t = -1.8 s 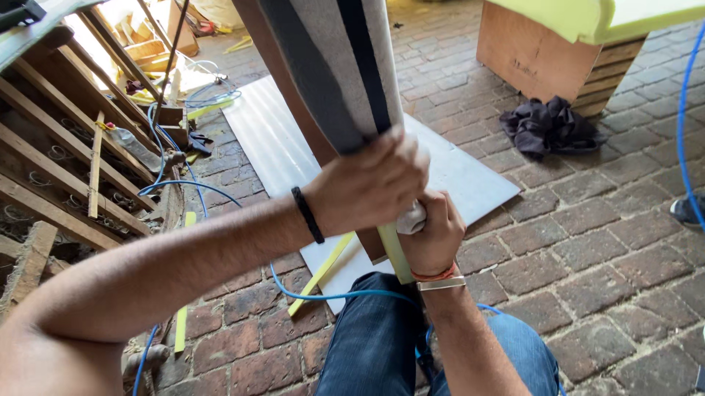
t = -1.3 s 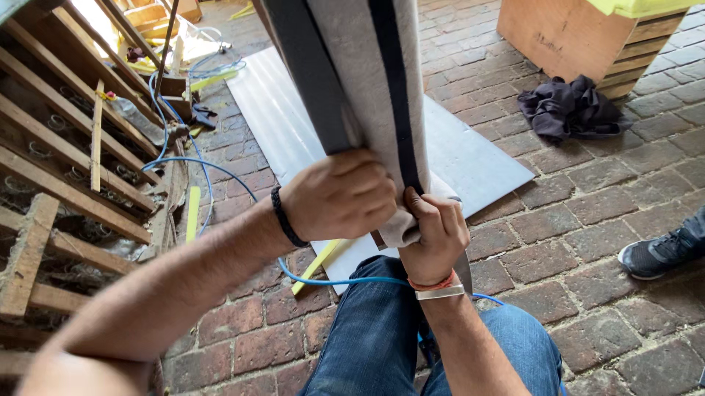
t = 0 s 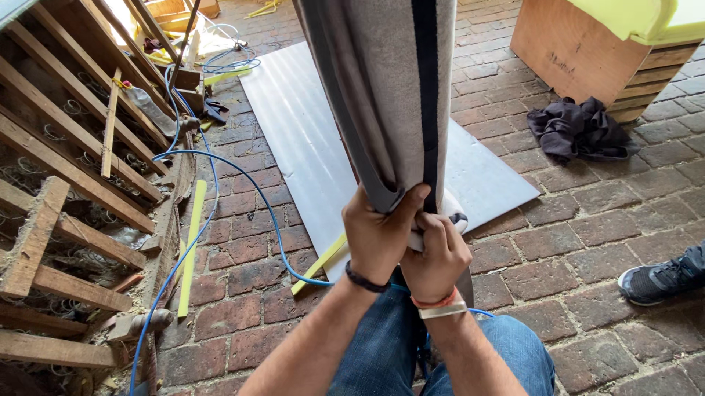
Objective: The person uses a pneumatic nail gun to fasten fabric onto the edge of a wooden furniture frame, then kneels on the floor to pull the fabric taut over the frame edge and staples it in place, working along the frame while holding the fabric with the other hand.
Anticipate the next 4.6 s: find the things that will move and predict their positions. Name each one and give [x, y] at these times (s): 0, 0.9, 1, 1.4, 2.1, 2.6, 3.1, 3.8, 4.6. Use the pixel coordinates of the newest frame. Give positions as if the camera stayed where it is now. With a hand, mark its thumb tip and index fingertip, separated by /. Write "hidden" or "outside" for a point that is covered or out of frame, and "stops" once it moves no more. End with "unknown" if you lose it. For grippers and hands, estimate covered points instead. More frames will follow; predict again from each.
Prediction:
grey upholstery fabric with a black stripe: [394, 110] [391, 145] [392, 141] [399, 115] [405, 138] [400, 144] [394, 161] [398, 215] [418, 146]
blue pneumatic staple gun: hidden hidden hidden hidden hidden hidden hidden [411, 338] [532, 341]
left hand: [422, 188]/[403, 181] [351, 189]/[351, 185] [351, 189]/[351, 185] [377, 176]/[345, 164] [372, 171]/[349, 173] [351, 182]/[337, 159] [382, 198]/[373, 154] [353, 196]/[365, 187] [389, 185]/[385, 166]
right hand: [409, 219]/[423, 215] [437, 207]/[468, 181] [410, 190]/[468, 154] [376, 169]/[465, 139] [342, 237]/[384, 183] [349, 244]/[378, 170] [361, 262]/[369, 238] [402, 325]/[411, 325] [506, 331]/[508, 316]

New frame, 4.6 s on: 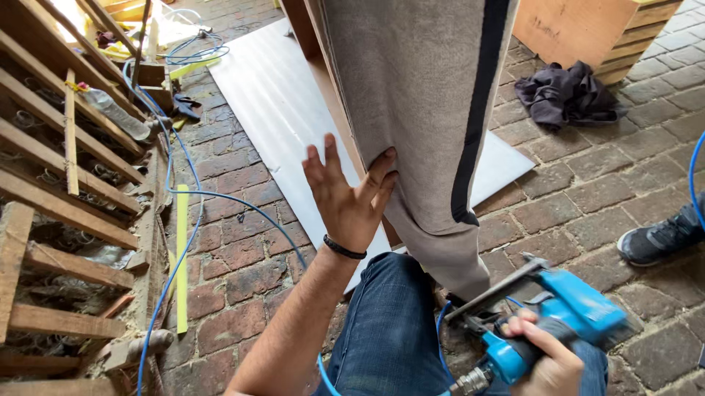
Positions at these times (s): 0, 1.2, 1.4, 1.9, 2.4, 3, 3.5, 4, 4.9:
grey upholstery fabric with a black stripe: [424, 126] [431, 57] [433, 43] [432, 40] [436, 37] [445, 55] [436, 51] [442, 52] [431, 32]
blue pneumatic staple gun: [551, 317] [424, 217] [423, 211] [423, 204] [427, 220] [424, 203] [431, 213] [419, 203] [422, 186]
left hand: [394, 172]/[390, 152] [366, 151]/[336, 119] [379, 112]/[357, 117] [414, 103]/[386, 70] [213, 84]/[229, 75] [378, 92]/[357, 102] [402, 114]/[391, 92] [378, 113]/[398, 94] [373, 94]/[387, 75]
right hand: [527, 312]/[524, 294] [395, 236]/[406, 232] [394, 228]/[401, 227] [390, 226]/[396, 228] [394, 236]/[410, 222] [389, 222]/[401, 212] [393, 230]/[405, 225] [385, 221]/[396, 218] [383, 204]/[393, 196]

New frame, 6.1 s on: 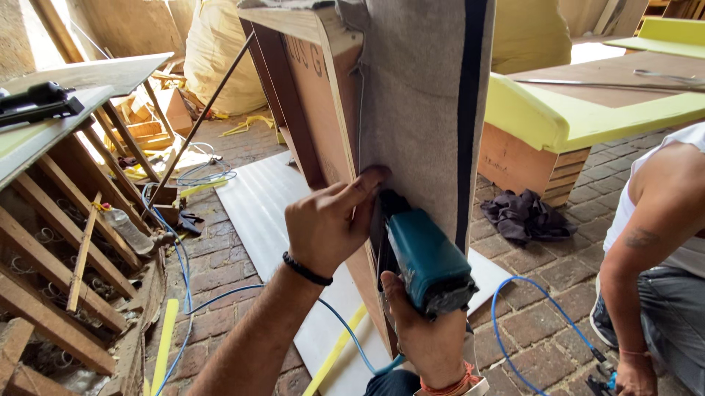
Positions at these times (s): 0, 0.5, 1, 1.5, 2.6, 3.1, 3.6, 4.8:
grey upholstery fabric with a black stripe: [424, 154] [426, 118] [442, 121] [474, 53] [374, 292] [374, 292] [374, 292] [383, 252]
blue pneumatic staple gun: [424, 259] [420, 243] [418, 202] [407, 153] [507, 388] outside outside outside
left hand: [374, 188]/[386, 173] [383, 140]/[380, 107] [376, 147]/[341, 105] [384, 151]/[370, 130] unknown
right hand: [386, 284]/[396, 283] [387, 264]/[407, 244] [387, 233]/[402, 207] [394, 175]/[406, 157] [504, 378]/[490, 369] [492, 378]/[484, 386] outside [422, 260]/[421, 253]

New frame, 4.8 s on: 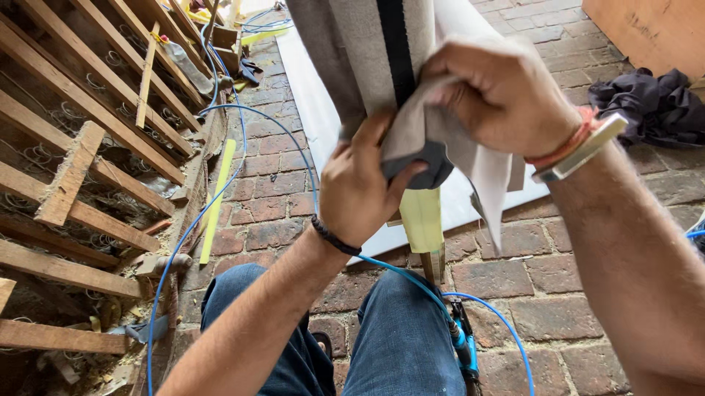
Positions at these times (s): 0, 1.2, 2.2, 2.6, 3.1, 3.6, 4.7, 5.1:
grey upholstery fabric with a black stripe: [397, 93] [389, 109] [393, 90] [385, 108] [392, 118] [380, 108] [391, 136] [392, 136]
left hand: [430, 171]/[391, 116] [393, 210]/[391, 203] [400, 161]/[390, 156] [378, 204]/[384, 197] [398, 201]/[400, 192] [409, 213]/[413, 201] [398, 229]/[407, 221] [397, 228]/[404, 222]
right hand: [431, 98]/[434, 89] [425, 223]/[417, 202] [434, 166]/[419, 146] [415, 201]/[421, 188] [413, 211]/[423, 200] [419, 202]/[429, 189] [419, 234]/[418, 223] [412, 223]/[427, 220]

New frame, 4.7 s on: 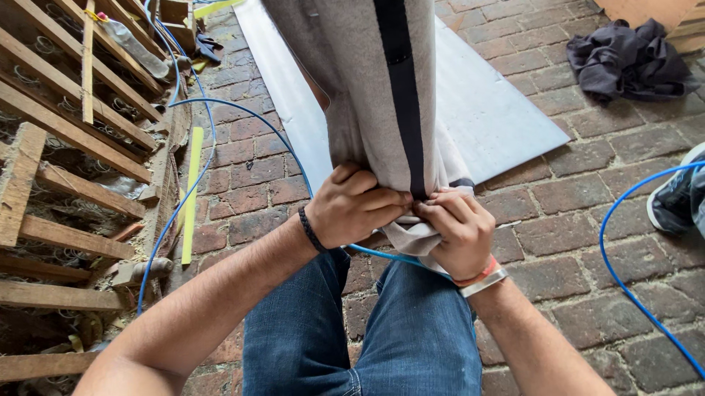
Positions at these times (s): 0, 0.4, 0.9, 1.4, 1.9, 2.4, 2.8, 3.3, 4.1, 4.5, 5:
grey upholstery fabric with a black stripe: [380, 110] [380, 111] [386, 105] [376, 108] [385, 96] [378, 92] [364, 44] [359, 49] [365, 59] [366, 97] [370, 111]
left hand: [398, 214]/[408, 204] [397, 212]/[404, 205] [396, 192]/[418, 183] [420, 206]/[421, 178] [407, 167]/[402, 158] [406, 167]/[410, 162] [416, 128]/[408, 117] [409, 136]/[410, 123] [409, 153]/[410, 143] [419, 206]/[415, 201] [404, 229]/[402, 230]
right hand: [420, 217]/[419, 205] [411, 205]/[427, 201] [449, 193]/[447, 185] [437, 199]/[433, 177] [457, 141]/[426, 133] [434, 164]/[427, 149] [446, 124]/[419, 106] [444, 138]/[431, 117] [440, 155]/[431, 135] [429, 188]/[429, 178] [417, 215]/[428, 208]

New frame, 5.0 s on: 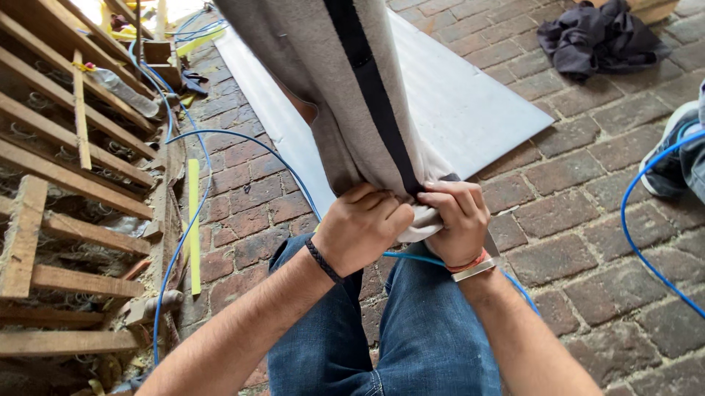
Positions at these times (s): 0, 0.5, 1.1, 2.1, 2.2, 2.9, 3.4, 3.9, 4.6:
grey upholstery fabric with a black stripe: [352, 110] [373, 108] [356, 86] [365, 111] [363, 112] [372, 118] [371, 115] [360, 125] [373, 131]
left hand: [402, 218]/[400, 219] [424, 189]/[418, 188] [397, 174]/[405, 168] [405, 231]/[400, 232] [403, 233]/[399, 233] [398, 237]/[398, 234] [411, 230]/[431, 209] [401, 241]/[396, 241] [390, 244]/[384, 241]
right hand: [413, 204]/[422, 195] [496, 106]/[540, 109] [491, 169]/[462, 191] [449, 185]/[437, 173] [431, 190]/[426, 183] [404, 287]/[409, 271] [448, 207]/[456, 202] [426, 241]/[434, 244] [389, 246]/[397, 239]

